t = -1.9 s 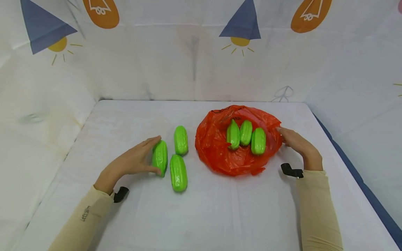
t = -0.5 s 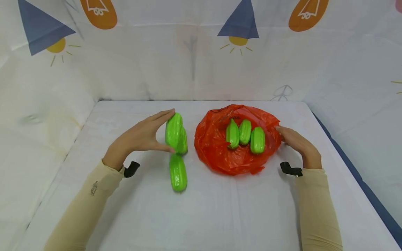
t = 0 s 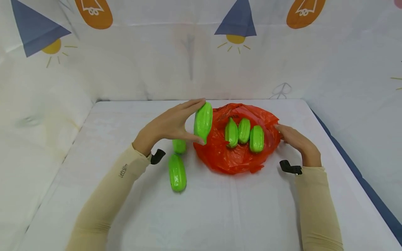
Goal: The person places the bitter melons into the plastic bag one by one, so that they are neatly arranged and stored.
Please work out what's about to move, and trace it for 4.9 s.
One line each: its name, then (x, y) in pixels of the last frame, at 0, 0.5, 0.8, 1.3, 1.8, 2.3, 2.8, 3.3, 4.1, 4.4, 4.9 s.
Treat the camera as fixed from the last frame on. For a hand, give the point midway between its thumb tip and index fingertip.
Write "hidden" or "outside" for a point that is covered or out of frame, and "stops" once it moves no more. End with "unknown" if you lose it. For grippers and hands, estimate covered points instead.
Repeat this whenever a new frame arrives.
green bitter melon: (203, 123) (228, 127) (229, 130) (234, 134) (231, 129) (228, 125) (221, 128) stops
left hand: (205, 122) (231, 127) (234, 128) (240, 133) (237, 126) (232, 123) (223, 129) (224, 129) (222, 127) (211, 127) (186, 144)

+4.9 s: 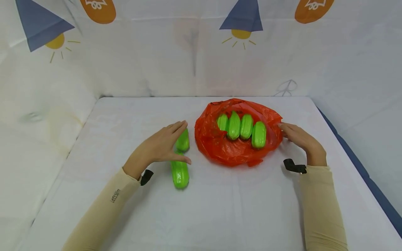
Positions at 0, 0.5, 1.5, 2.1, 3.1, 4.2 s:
green bitter melon: (180, 170) (180, 170) (174, 157) (172, 155) (167, 136) (231, 118)
left hand: (189, 142) (181, 154) (176, 151) (173, 155) (169, 136) (237, 117)

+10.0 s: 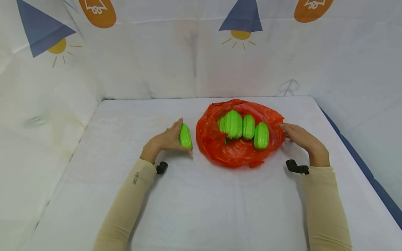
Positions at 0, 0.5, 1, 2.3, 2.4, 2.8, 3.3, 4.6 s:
green bitter melon: (185, 137) (185, 137) (185, 135) (215, 113) (217, 114) (227, 115) (242, 122) (250, 126)
left hand: (187, 135) (188, 138) (190, 137) (222, 116) (224, 117) (235, 118) (248, 123) (254, 128)

